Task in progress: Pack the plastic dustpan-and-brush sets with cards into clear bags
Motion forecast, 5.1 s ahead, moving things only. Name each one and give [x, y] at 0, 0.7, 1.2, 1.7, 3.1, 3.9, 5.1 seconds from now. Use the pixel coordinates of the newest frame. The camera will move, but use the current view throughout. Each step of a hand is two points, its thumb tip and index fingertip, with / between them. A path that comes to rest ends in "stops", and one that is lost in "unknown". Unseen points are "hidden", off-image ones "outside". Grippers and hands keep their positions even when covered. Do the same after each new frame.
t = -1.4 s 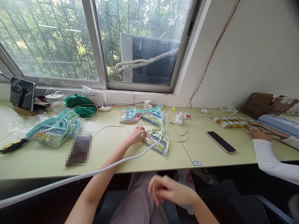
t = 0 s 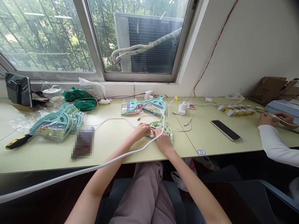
yellow-green printed product card: [153, 133] [157, 135] [161, 137] [161, 138] [160, 133] [162, 134] [159, 134]
left hand: [149, 131]/[150, 133] [157, 137]/[160, 137] [156, 132]/[159, 135] [154, 132]/[157, 128] [154, 133]/[156, 131] [155, 135]/[161, 133] [155, 139]/[158, 127]
right hand: [155, 133]/[154, 134] [159, 136]/[158, 138] [160, 137]/[159, 138] [153, 136]/[154, 131] [161, 136]/[158, 135] [168, 138]/[164, 135] [165, 137]/[164, 138]

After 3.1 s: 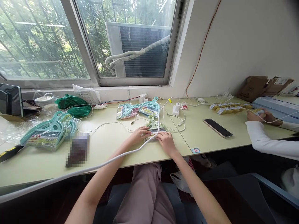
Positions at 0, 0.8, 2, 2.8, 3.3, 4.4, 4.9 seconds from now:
light green plastic dustpan: [155, 130] [156, 131] [152, 130] [154, 128] [159, 137] [142, 122] [143, 122]
green hand brush with grey bristles: [155, 129] [156, 129] [152, 128] [154, 127] [158, 136] [141, 122] [142, 122]
yellow-green printed product card: [155, 135] [159, 136] [156, 137] [159, 134] [159, 142] [142, 122] [144, 122]
clear plastic bag: [155, 131] [158, 132] [154, 133] [156, 130] [159, 139] [137, 122] [136, 121]
left hand: [149, 135]/[151, 133] [150, 137]/[156, 135] [151, 141]/[153, 129] [156, 146]/[161, 143] [156, 132]/[157, 127] [133, 125]/[131, 124] [131, 118]/[132, 118]
right hand: [156, 138]/[154, 137] [163, 139]/[159, 137] [161, 139]/[160, 140] [174, 140]/[171, 139] [169, 146]/[168, 141] [146, 122]/[150, 120] [149, 123]/[152, 120]

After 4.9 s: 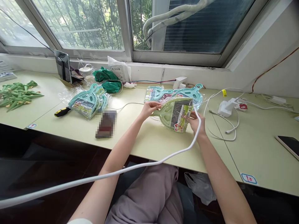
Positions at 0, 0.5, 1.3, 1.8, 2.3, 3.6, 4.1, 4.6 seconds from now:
light green plastic dustpan: [176, 114] [192, 110] [191, 136] [174, 133] [171, 130] [165, 131] [162, 126] [151, 124]
green hand brush with grey bristles: [175, 113] [191, 109] [190, 135] [174, 132] [171, 129] [164, 129] [187, 140] [187, 130]
yellow-green printed product card: [184, 118] [201, 116] [208, 143] [216, 157] [255, 159] stops
clear plastic bag: [171, 113] [153, 102] [128, 104] stops
left hand: [162, 105]/[162, 105] [139, 94]/[141, 95] unknown
right hand: [183, 116]/[188, 113] [199, 113]/[205, 112] [199, 140]/[199, 137] [212, 147]/[208, 144] [196, 131]/[193, 126] [170, 120]/[171, 126] [189, 120]/[187, 131] [191, 120]/[193, 124]

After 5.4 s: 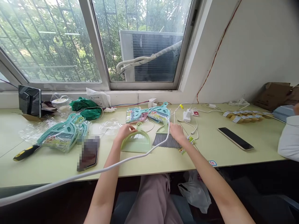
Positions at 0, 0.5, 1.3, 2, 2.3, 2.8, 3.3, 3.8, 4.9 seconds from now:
light green plastic dustpan: [137, 142] [138, 143] [146, 140] [147, 140] [147, 141] [151, 144] [152, 145] [150, 142] [150, 140]
green hand brush with grey bristles: [166, 136] [154, 146] [146, 137] [147, 138] [148, 139] [151, 142] [153, 143] [150, 140] [150, 139]
yellow-green printed product card: [188, 144] [188, 144] [188, 144] [188, 144] [188, 144] [188, 144] [188, 144] [188, 144] [177, 143]
left hand: [137, 129]/[135, 130] [140, 126]/[139, 133] [146, 131]/[143, 129] [149, 131]/[142, 129] [150, 132]/[145, 130] [153, 135]/[152, 129] [155, 135]/[149, 131] [153, 132]/[148, 132] [147, 127]/[146, 128]
right hand: [170, 128]/[170, 127] [156, 138]/[157, 137] [147, 130]/[146, 131] [149, 130]/[148, 131] [149, 131]/[148, 131] [149, 128]/[149, 129] [151, 127]/[152, 131] [150, 131]/[149, 129] [174, 143]/[174, 143]

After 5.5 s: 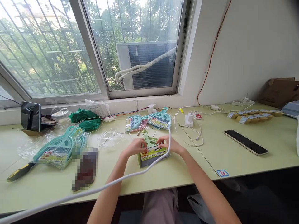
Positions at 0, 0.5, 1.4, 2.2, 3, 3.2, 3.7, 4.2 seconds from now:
light green plastic dustpan: [151, 152] [152, 153] [154, 153] [151, 133] [154, 134] [154, 134] [155, 134] [160, 135]
green hand brush with grey bristles: [150, 148] [152, 150] [154, 151] [150, 131] [153, 132] [153, 132] [154, 133] [159, 133]
yellow-green printed product card: [154, 152] [154, 155] [156, 158] [154, 137] [158, 139] [158, 139] [160, 140] [163, 139]
left hand: [149, 151]/[146, 151] [149, 156]/[144, 152] [150, 158]/[144, 148] [149, 137]/[144, 132] [153, 139]/[147, 131] [153, 138]/[146, 131] [155, 139]/[149, 132] [120, 138]/[117, 137]
right hand: [157, 147]/[157, 147] [158, 151]/[158, 148] [160, 153]/[158, 145] unknown

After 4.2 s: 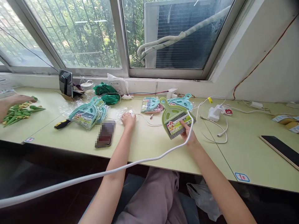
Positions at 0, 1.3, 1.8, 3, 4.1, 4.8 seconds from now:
light green plastic dustpan: [176, 120] [174, 126] [172, 130] [169, 124] [179, 125] [176, 126]
green hand brush with grey bristles: [175, 118] [173, 126] [171, 129] [169, 122] [178, 123] [175, 125]
yellow-green printed product card: [179, 124] [180, 129] [179, 131] [173, 127] [185, 126] [181, 128]
clear plastic bag: [123, 116] [151, 120] [149, 114] [152, 106] [153, 119] [153, 116]
left hand: [135, 115]/[133, 113] [156, 129]/[158, 120] [149, 123]/[151, 121] [157, 116]/[158, 116] [154, 127]/[164, 125] [153, 123]/[165, 120]
right hand: [180, 121]/[181, 120] [179, 126]/[178, 124] [178, 128]/[178, 126] [174, 123]/[174, 122] [185, 124]/[186, 123] [181, 125]/[182, 125]

